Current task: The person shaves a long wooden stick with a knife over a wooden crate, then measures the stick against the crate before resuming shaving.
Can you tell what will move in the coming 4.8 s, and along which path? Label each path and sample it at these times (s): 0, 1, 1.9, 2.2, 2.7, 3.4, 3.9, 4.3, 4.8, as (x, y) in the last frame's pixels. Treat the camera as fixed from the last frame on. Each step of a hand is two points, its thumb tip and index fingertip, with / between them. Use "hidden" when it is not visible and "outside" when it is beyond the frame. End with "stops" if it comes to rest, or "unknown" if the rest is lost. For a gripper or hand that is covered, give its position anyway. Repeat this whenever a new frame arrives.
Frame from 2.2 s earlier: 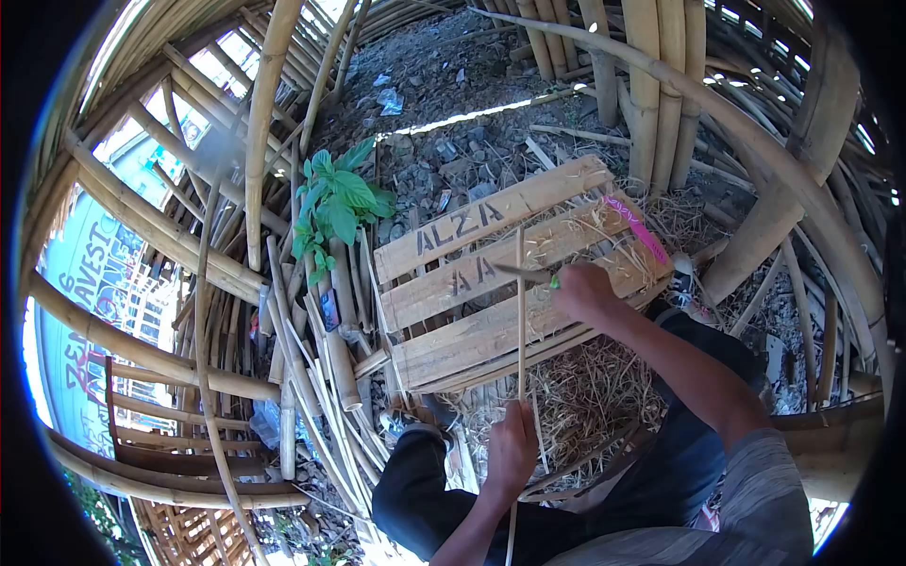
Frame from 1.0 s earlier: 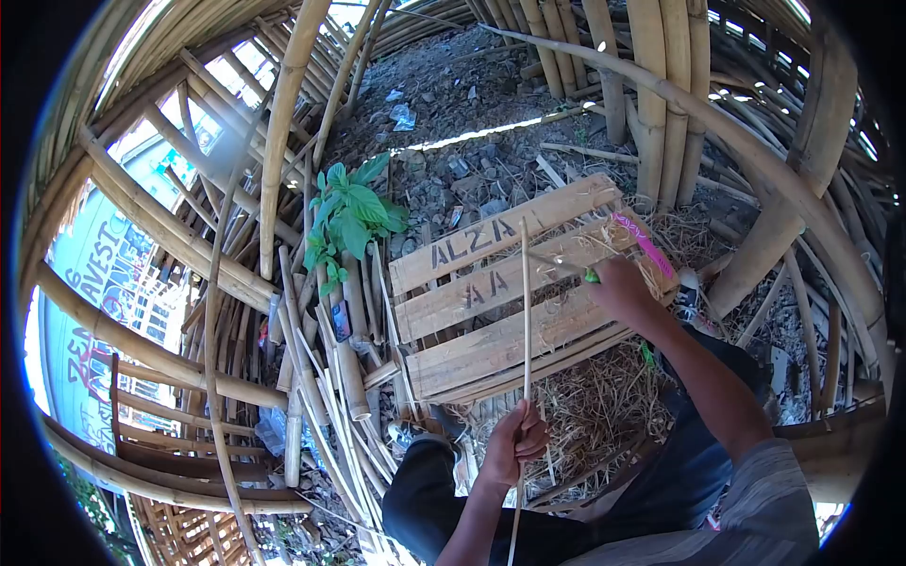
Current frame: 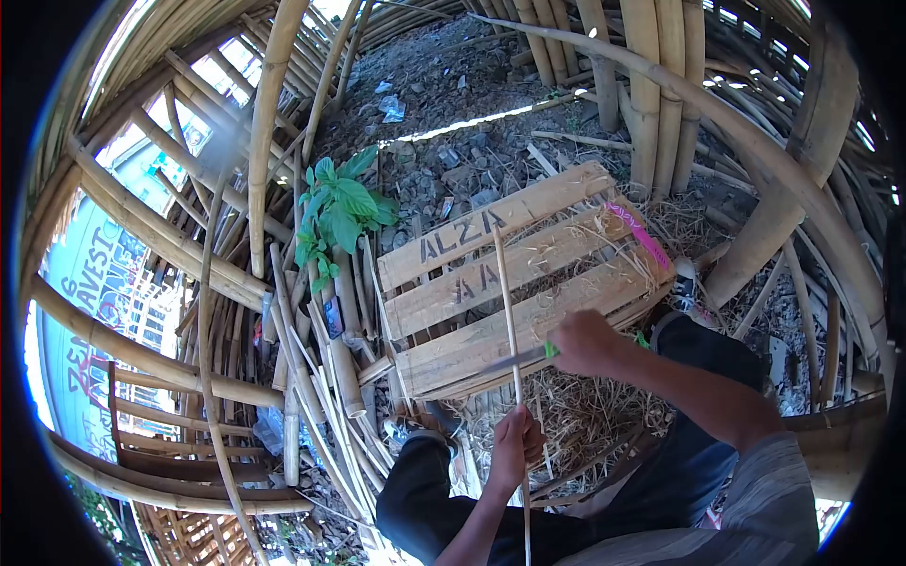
long thin bamboo stick: (517, 385) (558, 396) (530, 394) (528, 389) (524, 389) (542, 395) (568, 402) (521, 389) (521, 394)
knife with green handle: (538, 354) (562, 269) (599, 215) (556, 291) (533, 354) (556, 285) (570, 244) (578, 256) (530, 319)
left hand: (518, 406)/(522, 433) (554, 421)/(557, 444) (533, 420)/(540, 440) (521, 406)/(535, 423) (526, 408)/(535, 425) (543, 421)/(548, 442) (564, 438)/(566, 459) (519, 405)/(532, 427) (532, 410)/(539, 432)
right hand: (556, 355)/(566, 346) (572, 274)/(583, 274) (598, 222)/(610, 233) (563, 303)/(576, 300) (550, 355)/(561, 345) (566, 296)/(580, 300) (575, 254)/(587, 264) (574, 268)/(591, 275) (545, 319)/(555, 315)

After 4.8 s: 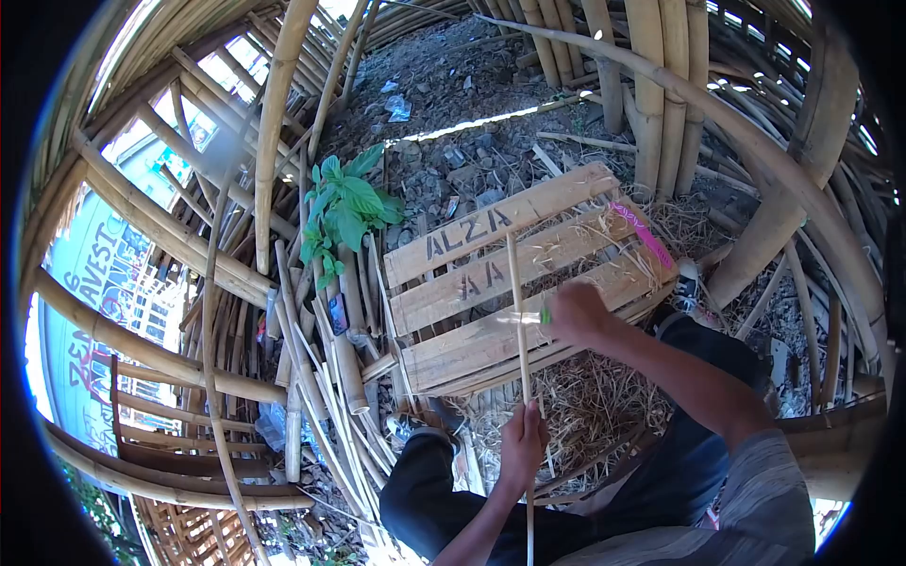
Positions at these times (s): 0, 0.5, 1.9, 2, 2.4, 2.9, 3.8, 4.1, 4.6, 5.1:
long thin bamboo stick: (525, 391) (536, 389) (560, 384) (551, 384) (529, 382) (530, 385) (541, 388) (556, 380) (530, 382) (532, 387)
knife with green handle: (535, 317) (560, 320) (581, 259) (594, 244) (567, 303) (552, 311) (576, 275) (569, 277) (530, 373) (537, 354)
left hand: (536, 407)/(542, 428) (543, 406)/(546, 425) (557, 413)/(557, 443) (551, 406)/(552, 431) (535, 404)/(540, 425) (537, 412)/(540, 432) (546, 403)/(547, 422) (549, 403)/(557, 421) (532, 402)/(539, 420) (531, 406)/(539, 427)
right hand: (549, 317)/(560, 314) (574, 322)/(588, 318) (588, 273)/(600, 271) (600, 253)/(613, 253) (579, 308)/(591, 303) (568, 306)/(583, 304) (560, 283)/(576, 299) (553, 292)/(561, 309) (541, 371)/(555, 363) (550, 352)/(564, 346)

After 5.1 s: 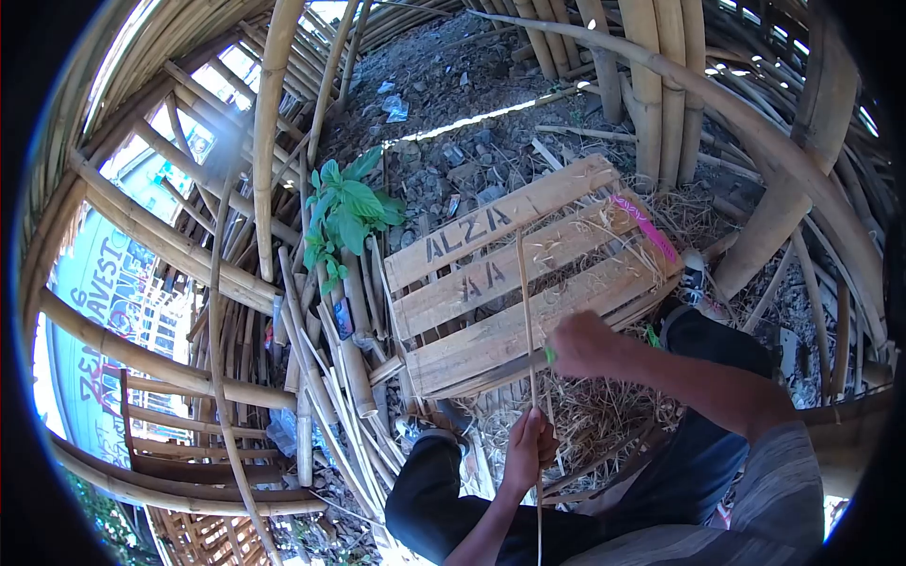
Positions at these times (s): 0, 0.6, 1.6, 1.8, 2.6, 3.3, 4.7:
knife with green handle: (539, 357) (562, 269) (564, 276) (565, 278) (559, 285) (558, 287) (561, 269)
right hand: (552, 354)/(566, 347) (574, 287)/(584, 284) (558, 300)/(563, 289) (560, 302)/(561, 288) (555, 300)/(565, 291) (556, 301)/(564, 288) (566, 292)/(579, 295)

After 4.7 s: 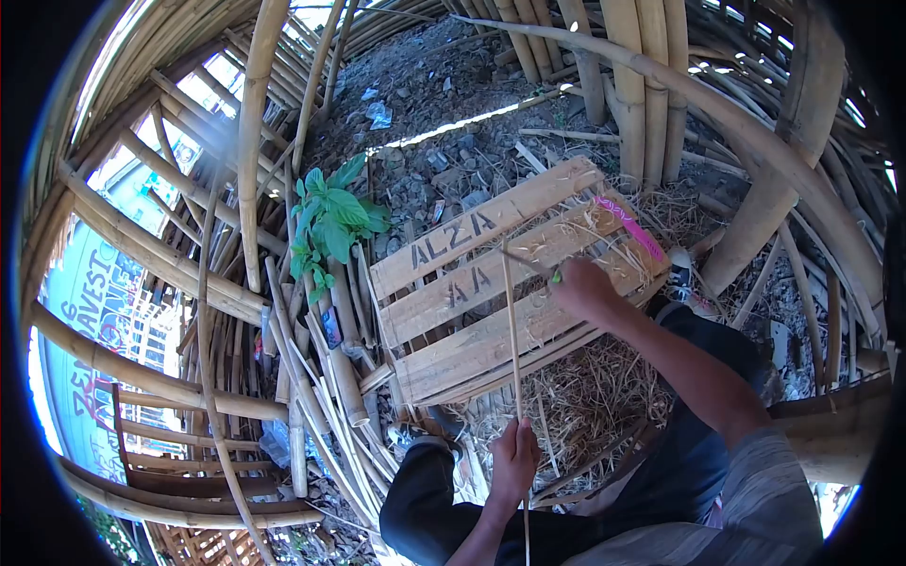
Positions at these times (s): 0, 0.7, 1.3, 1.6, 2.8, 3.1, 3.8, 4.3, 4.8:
long thin bamboo stick: (518, 396) (554, 390) (558, 390) (552, 386) (544, 394) (542, 395) (554, 391) (558, 388) (559, 383)
knife with green handle: (546, 273) (545, 309) (594, 216) (588, 239) (545, 327) (556, 289) (590, 231) (599, 213) (597, 213)
left hand: (523, 420)/(529, 441) (551, 423)/(550, 447) (548, 420)/(549, 452) (547, 413)/(551, 441) (546, 426)/(543, 451) (544, 425)/(539, 452) (556, 428)/(552, 450) (565, 432)/(561, 447) (567, 430)/(561, 447)
right hand: (552, 296)/(565, 299) (565, 314)/(576, 304) (575, 232)/(571, 252) (570, 250)/(575, 262) (555, 318)/(568, 313) (570, 283)/(581, 284) (586, 240)/(602, 251) (579, 229)/(581, 239) (574, 244)/(581, 242)

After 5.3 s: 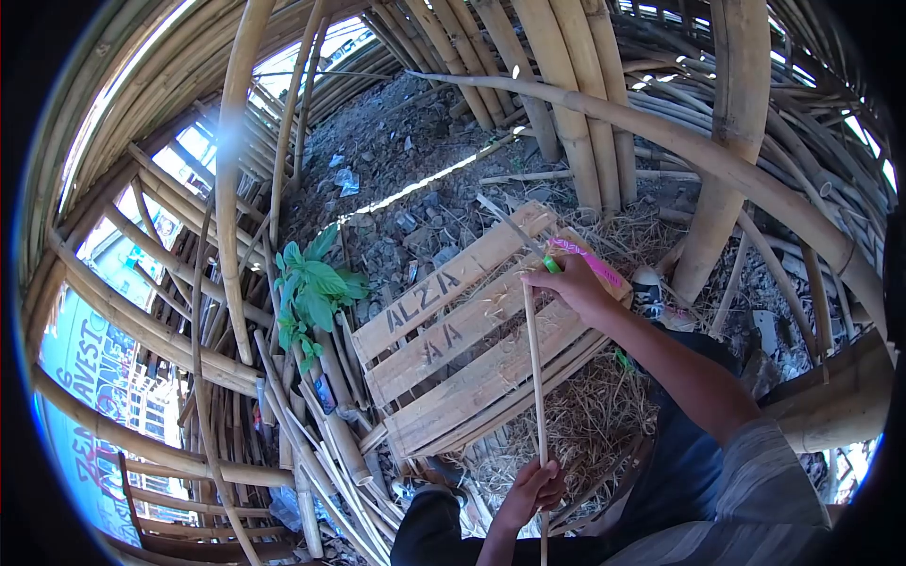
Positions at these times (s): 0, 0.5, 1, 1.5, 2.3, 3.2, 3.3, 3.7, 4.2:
long thin bamboo stick: (541, 422) (525, 411) (508, 395) (472, 395) (477, 397) (479, 389) (476, 388) (479, 385) (469, 389)
knife with green handle: (542, 255) (544, 257) (509, 318) (497, 369) (491, 417) (498, 398) (496, 409) (497, 412) (489, 427)
left hand: (551, 461)/(553, 475) (537, 453)/(541, 473) (530, 451)/(540, 461) (492, 445)/(507, 447) (489, 445)/(500, 453) (495, 450)/(503, 467) (493, 452)/(500, 470) (497, 453)/(501, 469) (487, 449)/(497, 462)
right hand: (527, 277)/(531, 286) (535, 270)/(541, 281) (493, 351)/(518, 347) (508, 375)/(523, 370) (508, 420)/(519, 409) (512, 396)/(526, 391) (508, 403)/(522, 394) (506, 414)/(522, 401) (505, 428)/(513, 418)

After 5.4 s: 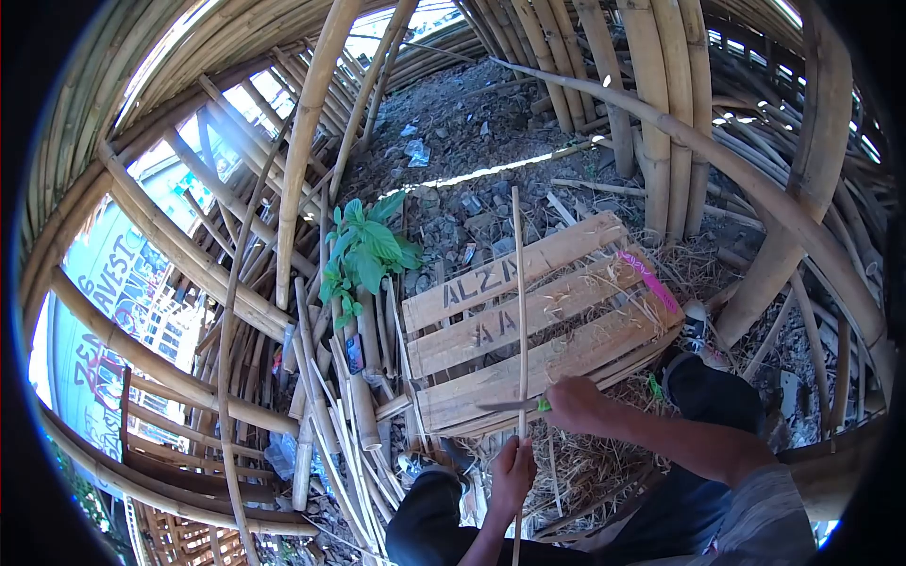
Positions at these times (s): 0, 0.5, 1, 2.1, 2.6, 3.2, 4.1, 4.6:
long thin bamboo stick: (524, 376) (515, 386) (510, 389) (510, 393) (513, 398) (521, 407) (518, 406) (524, 399)
knife with green handle: (531, 405) (523, 420) (522, 418) (520, 428) (532, 392) (534, 392) (539, 379) (546, 364)
right hand: (546, 412)/(558, 406) (537, 425)/(548, 418) (538, 421)/(549, 416) (534, 428)/(545, 422) (547, 396)/(557, 392) (546, 399)/(559, 396) (547, 391)/(561, 387) (556, 376)/(565, 374)

